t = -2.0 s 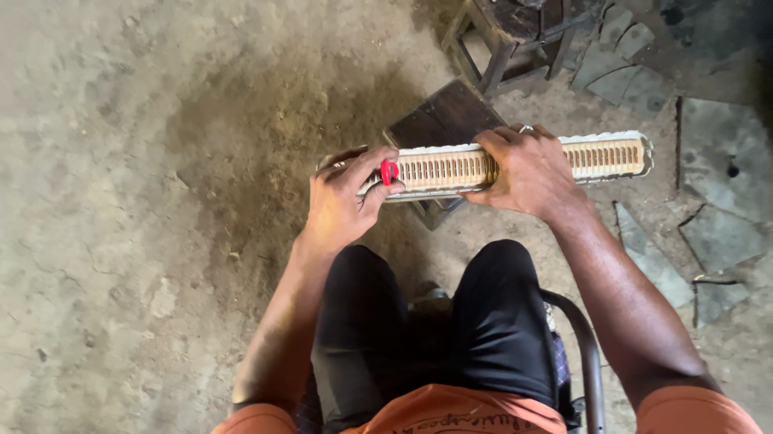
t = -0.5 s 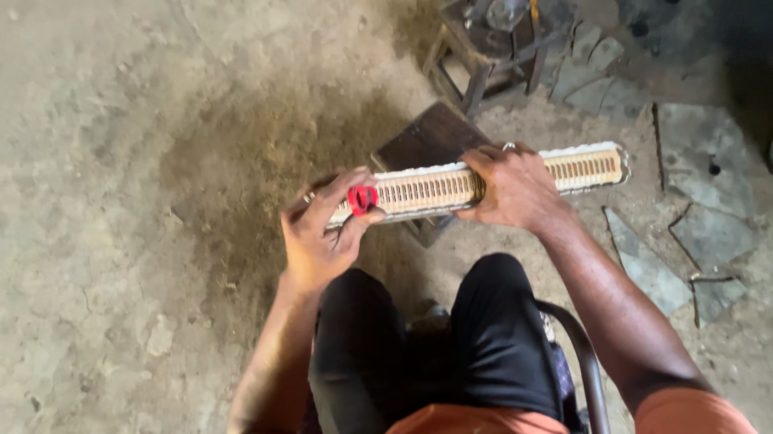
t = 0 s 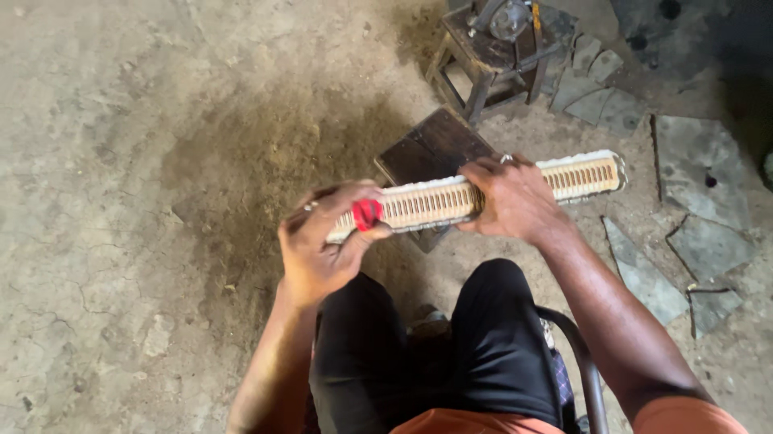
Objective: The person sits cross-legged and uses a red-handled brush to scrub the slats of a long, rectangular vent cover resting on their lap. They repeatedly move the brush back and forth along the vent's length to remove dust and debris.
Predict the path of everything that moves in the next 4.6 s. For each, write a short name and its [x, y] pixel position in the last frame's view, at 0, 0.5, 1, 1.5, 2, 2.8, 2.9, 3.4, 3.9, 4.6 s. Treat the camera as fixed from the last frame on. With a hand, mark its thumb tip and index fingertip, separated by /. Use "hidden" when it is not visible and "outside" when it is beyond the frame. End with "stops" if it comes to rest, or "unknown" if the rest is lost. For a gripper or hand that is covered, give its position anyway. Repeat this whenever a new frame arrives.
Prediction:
long slatted rectangular vent piece: [466, 198] [465, 201] [471, 206] [482, 229] [482, 220] [471, 195] [474, 199] [479, 198] [484, 214] [482, 220]
red-handled thin cleaning brush: [367, 215] [365, 213] [382, 220] [398, 252] [401, 250] [394, 230] [405, 236] [416, 237] [415, 255] [413, 265]
left hand: [388, 229]/[367, 193] [382, 225]/[370, 195] [407, 247]/[385, 186] [412, 268]/[397, 208] [405, 255]/[397, 205] [402, 239]/[381, 193] [405, 237]/[388, 187] [405, 242]/[393, 192] [408, 252]/[401, 204] [416, 261]/[402, 205]
right hand: [460, 227]/[464, 176] [450, 228]/[457, 179] [463, 231]/[467, 179] [475, 259]/[478, 200] [393, 264]/[388, 231] [392, 241]/[389, 208] [397, 244]/[394, 214] [406, 247]/[407, 222] [407, 260]/[405, 237] [405, 261]/[403, 243]

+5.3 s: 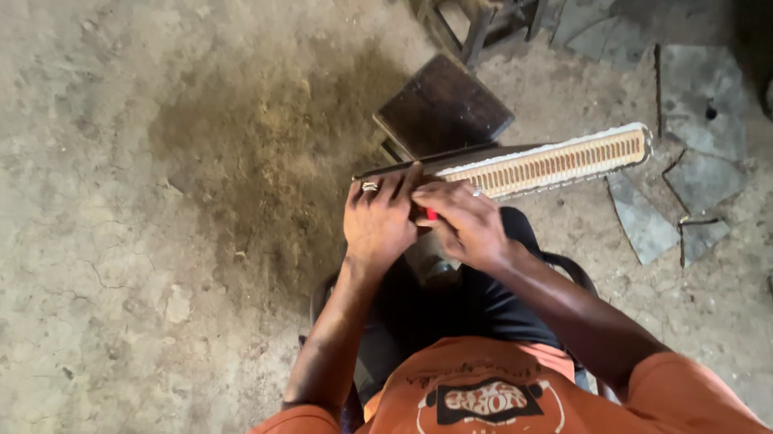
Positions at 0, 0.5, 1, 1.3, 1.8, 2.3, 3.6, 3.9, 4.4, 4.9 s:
long slatted rectangular vent piece: [501, 175] [495, 144] [494, 146] [490, 140] [490, 154] [490, 151] [485, 161] [484, 164] [481, 148] [479, 158]
red-handled thin cleaning brush: [430, 213] [431, 182] [452, 164] [424, 169] [417, 173] [512, 114] [541, 90] [531, 97] [401, 179] [409, 181]
left hand: [436, 212]/[416, 159] [426, 197]/[402, 144] [424, 194]/[402, 150] [419, 183]/[399, 156] [415, 183]/[390, 142] [431, 191]/[392, 144] [431, 196]/[395, 156] [431, 198]/[399, 157] [398, 180]/[384, 149] [402, 188]/[382, 155]
right hand: [428, 215]/[423, 193] [427, 191]/[421, 161] [438, 174]/[448, 142] [417, 184]/[412, 155] [413, 183]/[411, 153] [556, 121]/[568, 29] [621, 43]/outside [587, 68]/outside [393, 170]/[394, 164] [391, 187]/[389, 154]

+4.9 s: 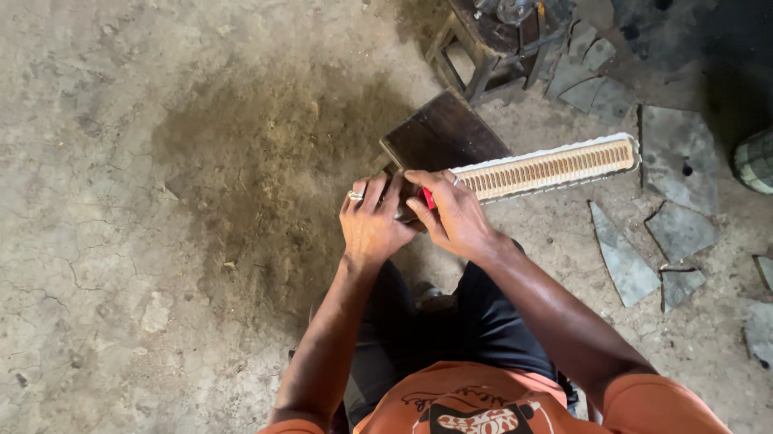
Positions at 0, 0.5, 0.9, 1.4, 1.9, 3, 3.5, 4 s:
red-handled thin cleaning brush: [428, 198] [460, 171] [434, 192] [433, 174] [417, 193] [426, 188] [456, 172] [423, 186]
right hand: [410, 202]/[412, 171] [440, 185]/[448, 145] [416, 197]/[419, 171] [413, 182]/[417, 151] [403, 200]/[403, 175] [409, 196]/[410, 169] [433, 184]/[442, 147] [408, 193]/[411, 163]

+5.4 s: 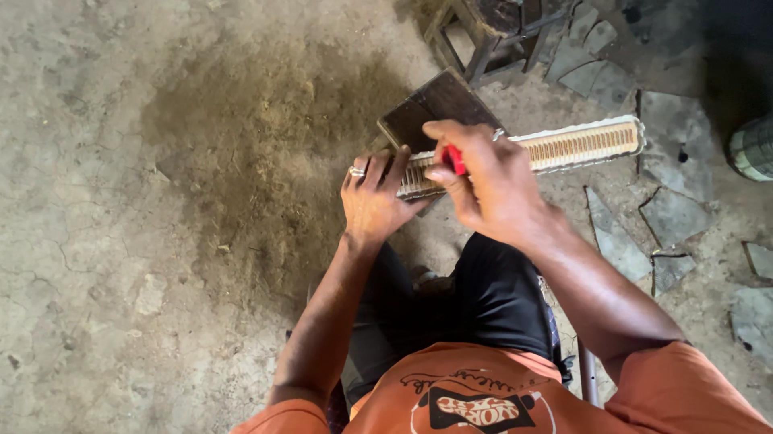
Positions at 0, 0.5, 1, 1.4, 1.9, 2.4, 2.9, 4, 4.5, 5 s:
red-handled thin cleaning brush: [452, 159] [436, 167] [445, 168] [431, 177] [441, 159] [453, 154] [428, 170] [459, 144] [449, 162] [448, 156]
left hand: [432, 192]/[406, 149] [425, 188]/[408, 151] [431, 191]/[409, 148] [418, 184]/[407, 153] [427, 187]/[406, 146] [430, 187]/[406, 148] [418, 179]/[406, 148] [428, 191]/[406, 147] stops
right hand: [431, 167]/[434, 127] [416, 173]/[423, 140] [428, 172]/[436, 131] [412, 181]/[415, 149] [427, 164]/[431, 123] [433, 163]/[442, 121] [411, 177]/[414, 146] [438, 152]/[448, 109] [428, 167]/[437, 133] [427, 163]/[436, 129]

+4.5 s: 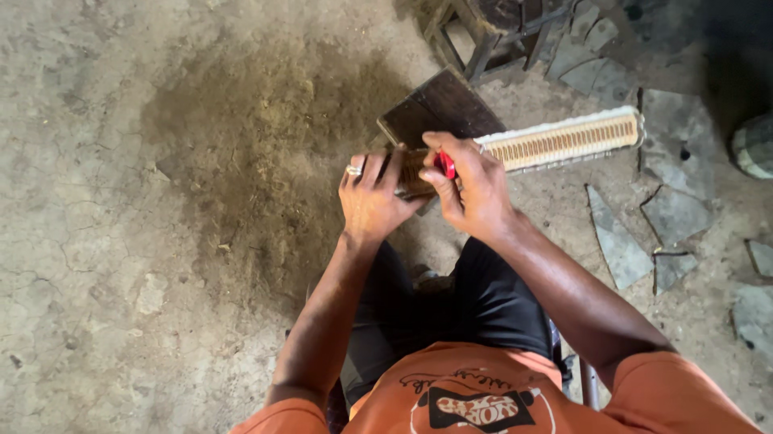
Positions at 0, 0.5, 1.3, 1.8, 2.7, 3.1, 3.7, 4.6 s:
red-handled thin cleaning brush: [443, 164] [442, 158] [440, 159] [427, 176] [649, 106] [602, 105] [585, 112] hidden
right hand: [423, 168]/[430, 134] [421, 164]/[429, 130] [419, 164]/[428, 129] [409, 175]/[414, 146] outside/[712, 19] [733, 31]/[665, 34] [687, 39]/outside [421, 148]/[411, 140]

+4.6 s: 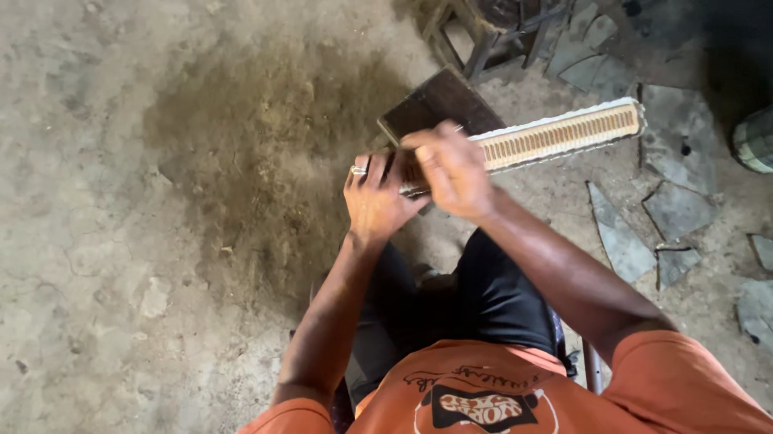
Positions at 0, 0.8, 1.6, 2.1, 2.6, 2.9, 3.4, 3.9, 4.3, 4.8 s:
long slatted rectangular vent piece: [498, 149] [504, 163] [502, 145] [501, 148] [502, 147] [499, 147] [497, 151] [501, 157] stops
left hand: [427, 186]/[404, 150] [440, 193]/[418, 149] [426, 181]/[403, 146] [437, 188]/[406, 145] [434, 183]/[406, 156] [439, 190]/[405, 146] [430, 185]/[405, 156] [441, 195]/[408, 151] [434, 187]/[408, 152] [439, 192]/[410, 150]
right hand: [425, 144]/[416, 136] [465, 129]/[448, 127] [403, 123]/[393, 122] [429, 94]/[413, 94] [400, 124]/[390, 124] [432, 109]/[419, 111] [401, 131]/[393, 130] [412, 120]/[401, 121] [402, 125]/[396, 124] [414, 125]/[406, 124]

